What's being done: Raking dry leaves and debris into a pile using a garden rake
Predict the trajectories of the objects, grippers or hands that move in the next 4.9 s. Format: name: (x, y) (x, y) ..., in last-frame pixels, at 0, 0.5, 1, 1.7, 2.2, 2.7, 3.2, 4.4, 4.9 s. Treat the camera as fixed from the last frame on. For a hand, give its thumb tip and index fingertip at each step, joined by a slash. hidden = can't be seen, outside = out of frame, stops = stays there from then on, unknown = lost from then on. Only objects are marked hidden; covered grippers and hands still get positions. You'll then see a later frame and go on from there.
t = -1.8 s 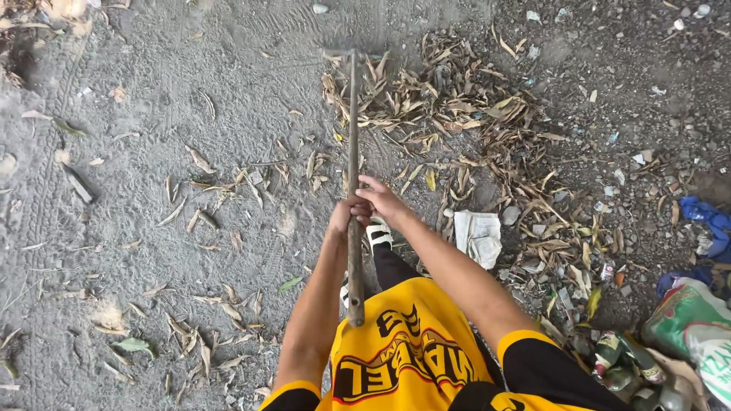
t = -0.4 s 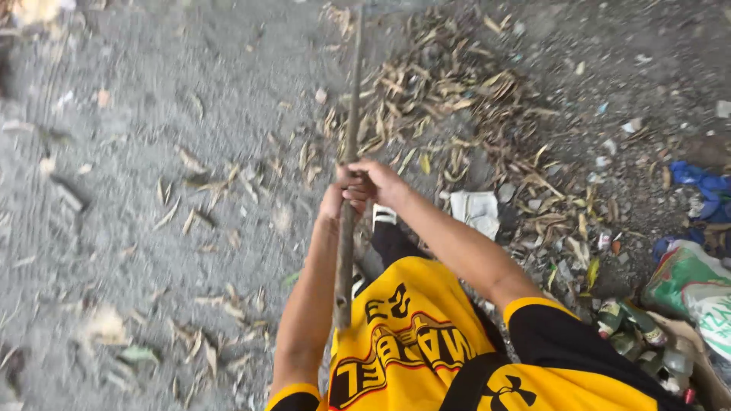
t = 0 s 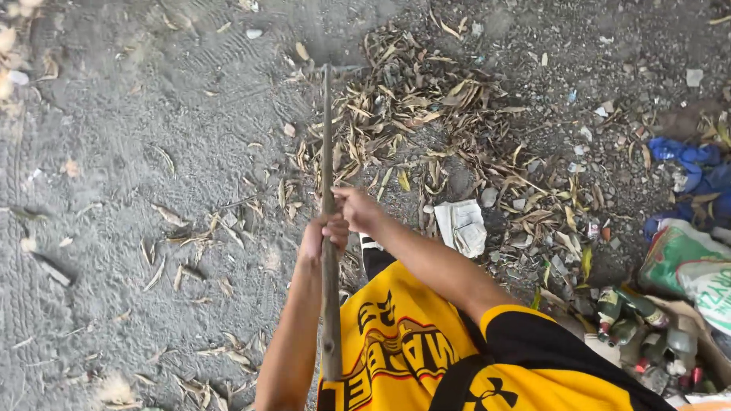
garden rake with wooden handle: (327, 188) (360, 132) (360, 95) (352, 120) (363, 160) (347, 215) (321, 273) (440, 167) (445, 93)
pile of dry leaves: (411, 103) (433, 57) (430, 50) (409, 66) (430, 96) (413, 145) (380, 183) (479, 76) (479, 76)
left hand: (341, 216)/(335, 216) (363, 146)/(356, 149) (359, 121)/(351, 121) (355, 153)/(349, 153) (362, 209)/(355, 210) (342, 273)/(333, 275) (302, 358)/(294, 361) (424, 207)/(421, 205) (442, 107)/(441, 113)
right hand: (330, 189)/(329, 193) (350, 117)/(350, 125) (365, 105)/(363, 100) (343, 134)/(341, 132) (347, 183)/(348, 181) (325, 242)/(330, 240) (299, 312)/(314, 295) (420, 178)/(420, 179) (451, 97)/(442, 105)

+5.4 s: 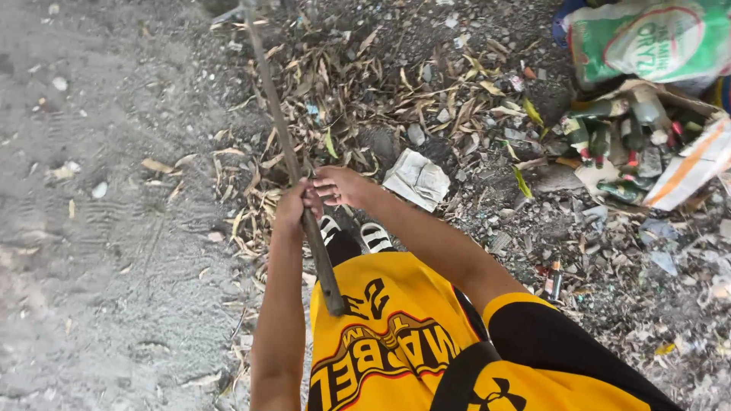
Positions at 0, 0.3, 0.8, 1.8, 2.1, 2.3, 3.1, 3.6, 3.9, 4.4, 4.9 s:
garden rake with wooden handle: (286, 143) (302, 187) (331, 204) (342, 308) (348, 335) (347, 341) (361, 205) (370, 233) (368, 266) (371, 305) (362, 212)
pile of dry leaves: (314, 108) (318, 119) (340, 138) (309, 240) (298, 275) (300, 286) (308, 201) (317, 198) (308, 202) (305, 211) (304, 174)
left hand: (309, 177)/(310, 191) (317, 229)/(321, 237) (343, 229)/(349, 237) (355, 351)/(364, 363) (383, 408)/(380, 410) outside (376, 238)/(384, 243) (387, 292)/(385, 298) (390, 331)/(386, 334) (395, 390)/(389, 387) (381, 283)/(379, 283)
right hand: (314, 171)/(315, 172) (294, 190)/(302, 194) (316, 223)/(320, 234) (341, 338)/(346, 328) (348, 371)/(349, 362) (345, 367)/(339, 363) (356, 232)/(362, 215) (359, 271)/(369, 245) (364, 300)/(369, 288) (361, 335)/(360, 330) (348, 242)/(350, 239)

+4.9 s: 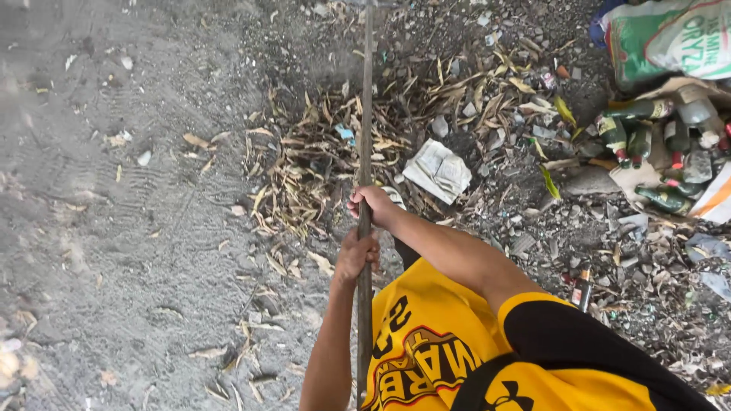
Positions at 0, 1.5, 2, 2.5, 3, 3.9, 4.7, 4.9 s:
garden rake with wooden handle: (365, 166) (369, 163) (395, 214) (418, 226) (435, 268) (427, 357) (470, 234) (475, 198)
pile of dry leaves: (320, 154) (320, 154) (336, 154) (341, 154) (339, 171) (321, 225) (344, 167) (344, 167)
left hand: (377, 234)/(375, 235) (383, 224)/(376, 224) (409, 298)/(402, 295) (442, 303)/(435, 306) (473, 340)/(465, 340) outside (468, 284)/(472, 289) (473, 235)/(476, 243)
right hand: (351, 199)/(353, 197) (358, 202)/(364, 201) (382, 254)/(377, 253) (410, 270)/(407, 263) (419, 298)/(429, 286) (413, 400)/(413, 395) (468, 280)/(468, 260) (483, 241)/(478, 227)

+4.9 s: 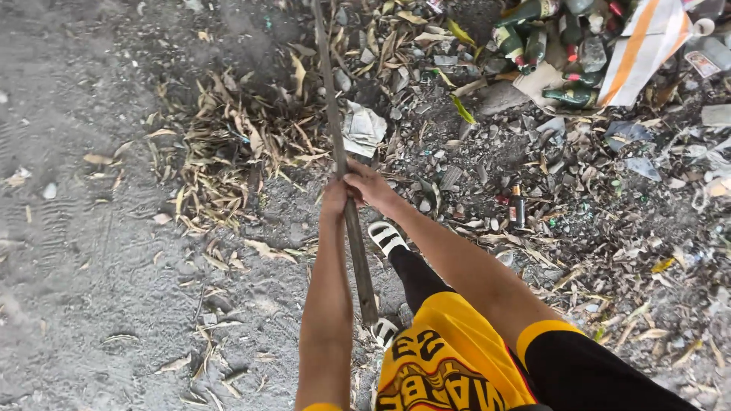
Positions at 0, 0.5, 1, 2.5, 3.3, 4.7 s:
garden rake with wooden handle: (337, 137) (334, 180) (327, 224) (412, 101) (384, 190) (348, 140)
pile of dry leaves: (228, 137) (236, 134) (222, 150) (244, 131) stops
left hand: (353, 177)/(362, 184) (354, 256)/(348, 256) (355, 316)/(350, 314) (428, 156)/(432, 155) (388, 254)/(392, 250) (364, 215)/(365, 220)
right hand: (344, 178)/(346, 167) (328, 229)/(334, 222) (330, 276)/(344, 262) (401, 134)/(405, 126) (374, 240)/(368, 237) (341, 188)/(349, 182)

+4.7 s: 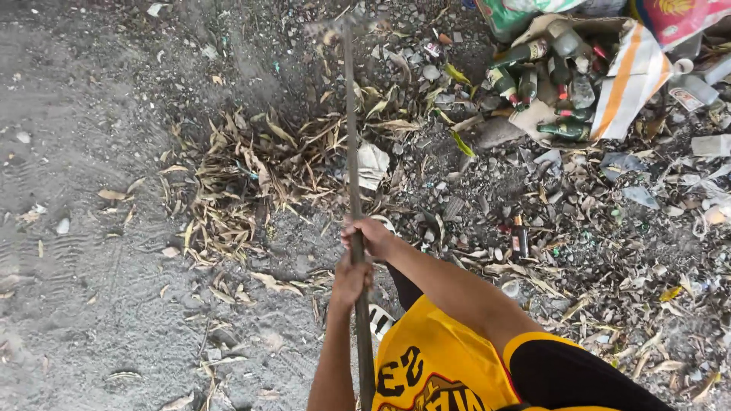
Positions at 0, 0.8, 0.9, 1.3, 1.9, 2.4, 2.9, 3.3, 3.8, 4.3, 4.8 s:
garden rake with wooden handle: (354, 188) (334, 123) (337, 128) (328, 169) (344, 256) (373, 259) (407, 218) (413, 244) (426, 271) (465, 231) (451, 241)
pile of dry leaves: (251, 171) (251, 171) (251, 171) (251, 171) (248, 184) (251, 189) (273, 178) (273, 178) (286, 177) stops
left hand: (370, 260)/(370, 264) (354, 190)/(353, 189) (355, 197)/(355, 198) (348, 243)/(347, 236) (369, 343)/(370, 345) (399, 376)/(395, 367) (418, 268)/(420, 270) (425, 301)/(426, 305) (457, 398)/(449, 390) (473, 302)/(465, 296) (464, 330)/(448, 317)
right hand: (348, 233)/(355, 227) (353, 130)/(355, 136) (349, 137)/(353, 143) (329, 213)/(335, 192) (342, 290)/(343, 283) (365, 300)/(365, 292) (402, 260)/(405, 236) (401, 281)/(403, 273) (409, 317)/(411, 308) (449, 254)/(451, 244) (428, 294)/(429, 289)

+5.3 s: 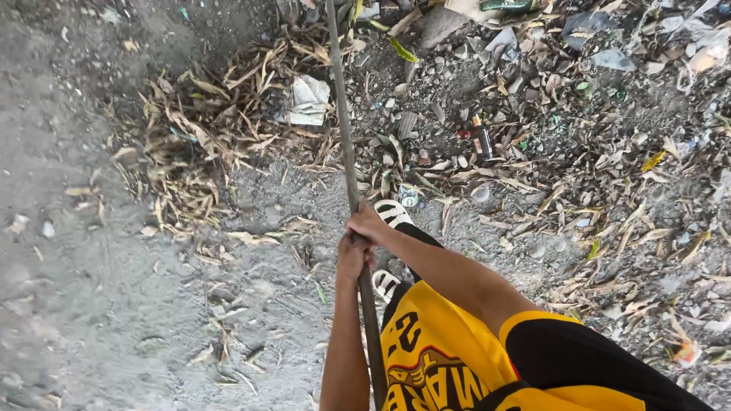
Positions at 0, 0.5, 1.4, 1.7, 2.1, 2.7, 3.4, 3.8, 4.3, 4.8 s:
garden rake with wooden handle: (351, 177) (347, 228) (343, 184) (339, 202) (348, 261) (388, 334) (410, 195) (409, 178) (409, 225) (403, 209)
pile of dry leaves: (206, 126) (193, 148) (192, 137) (192, 137) (193, 192) (201, 271) (196, 141) stops
crumpled white paper: (306, 100) (306, 100) (306, 100) (306, 100) (306, 100) (307, 141) (314, 112) stops
left hand: (369, 244)/(370, 243) (371, 310)/(368, 313) (363, 241)/(360, 236) (363, 277)/(359, 272) (384, 336)/(375, 321) outside (427, 261)/(424, 254) (427, 237)/(420, 226) (428, 289)/(418, 277) (420, 276)/(418, 269)
right hand: (341, 238)/(348, 224) (346, 274)/(348, 276) (334, 226)/(339, 214) (337, 259)/(345, 240) (354, 308)/(356, 291) (397, 378)/(395, 373) (403, 226)/(404, 218) (399, 205)/(400, 196) (402, 254)/(405, 248) (395, 240)/(398, 233)

